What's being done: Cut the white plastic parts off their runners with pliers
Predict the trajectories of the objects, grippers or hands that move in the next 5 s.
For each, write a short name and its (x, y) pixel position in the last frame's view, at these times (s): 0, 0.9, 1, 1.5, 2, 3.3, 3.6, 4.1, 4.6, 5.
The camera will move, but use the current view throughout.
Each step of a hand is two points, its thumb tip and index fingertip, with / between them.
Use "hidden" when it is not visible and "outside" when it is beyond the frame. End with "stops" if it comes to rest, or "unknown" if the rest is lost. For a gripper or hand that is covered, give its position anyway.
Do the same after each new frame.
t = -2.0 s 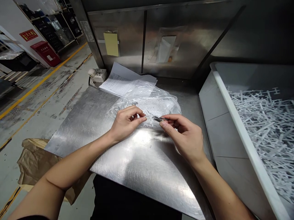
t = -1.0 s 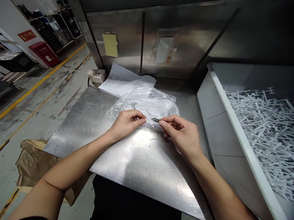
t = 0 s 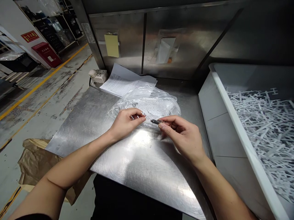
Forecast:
small metal cutting pliers: (156, 122) (162, 117) (162, 116) (160, 118) (159, 119) (157, 119) (155, 120) stops
white plastic runner with parts: (148, 119) (150, 120) (150, 121) (155, 125) (156, 126) (156, 126) stops
left hand: (146, 118)/(144, 119) (147, 120)/(145, 119) (148, 121)/(147, 121) (153, 126)/(153, 125) (155, 128)/(154, 128) (154, 129)/(153, 127) (153, 126)/(152, 125) (151, 124)/(150, 126) stops
right hand: (159, 123)/(158, 122) (165, 118)/(165, 117) (165, 118)/(165, 117) (162, 120)/(163, 118) (162, 121)/(162, 119) (159, 122)/(160, 118) (158, 123)/(156, 118) (159, 124)/(157, 122) (159, 125)/(156, 122) (159, 126)/(157, 124)

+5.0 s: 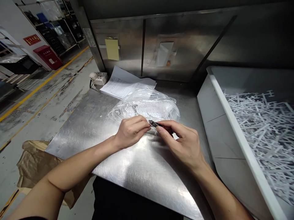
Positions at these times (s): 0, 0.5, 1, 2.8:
small metal cutting pliers: (154, 124) (156, 124) (160, 119) (157, 123)
left hand: (151, 126)/(151, 128) (154, 130)/(153, 131) (154, 131)/(153, 131) (37, 201)/(44, 203)
right hand: (159, 127)/(156, 126) (159, 123)/(160, 131) (162, 120)/(162, 126) (156, 121)/(158, 119)

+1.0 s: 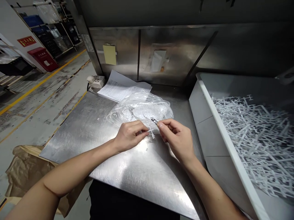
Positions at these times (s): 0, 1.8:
left hand: (150, 132)/(149, 133) (38, 202)/(47, 201)
right hand: (157, 122)/(157, 128) (152, 123)/(153, 121)

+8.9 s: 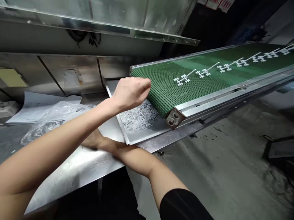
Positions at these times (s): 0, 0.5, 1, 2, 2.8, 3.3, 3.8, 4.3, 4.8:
white plastic runner with parts: (182, 79) (130, 84) (69, 91) (80, 132) (81, 135) stops

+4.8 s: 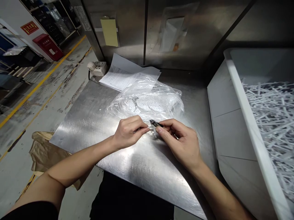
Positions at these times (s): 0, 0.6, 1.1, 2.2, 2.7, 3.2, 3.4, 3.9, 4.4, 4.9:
small metal cutting pliers: (155, 124) (155, 123) (160, 119) (156, 122) (155, 122) (154, 123) (154, 124) (154, 124) (154, 124) (158, 121)
white plastic runner with parts: (153, 130) (154, 129) (149, 120) (148, 120) (148, 120) (147, 120) (146, 120) (146, 120) (147, 122) (150, 122)
left hand: (150, 128)/(147, 130) (151, 129)/(148, 131) (144, 119)/(146, 120) (142, 118)/(144, 120) (143, 119)/(145, 121) (142, 118)/(143, 120) (142, 118)/(143, 120) (142, 118)/(143, 120) (143, 119)/(144, 122) (145, 121)/(146, 123)
right hand: (157, 127)/(157, 128) (157, 125)/(158, 131) (161, 122)/(161, 121) (157, 125)/(157, 125) (158, 125)/(157, 126) (157, 125)/(157, 128) (156, 126)/(156, 127) (156, 127)/(156, 129) (156, 126)/(157, 131) (160, 123)/(160, 128)

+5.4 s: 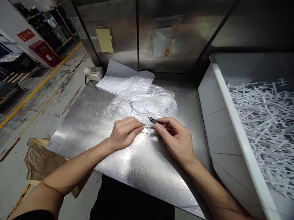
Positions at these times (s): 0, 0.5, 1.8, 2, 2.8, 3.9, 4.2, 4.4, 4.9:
small metal cutting pliers: (153, 121) (152, 122) (149, 125) (150, 126) (152, 123) (152, 124) (151, 124) stops
white plastic runner with parts: (148, 128) (150, 129) (148, 130) (149, 130) (144, 122) stops
left hand: (143, 127)/(145, 128) (145, 130)/(147, 131) (145, 129)/(145, 131) (145, 130)/(145, 131) (138, 121)/(140, 124) stops
right hand: (155, 124)/(155, 124) (154, 125)/(154, 127) (152, 128)/(152, 129) (153, 128)/(153, 131) (154, 125)/(154, 126) (153, 127)/(153, 127) (154, 127)/(154, 130) (154, 126)/(155, 132) (152, 129)/(153, 131)

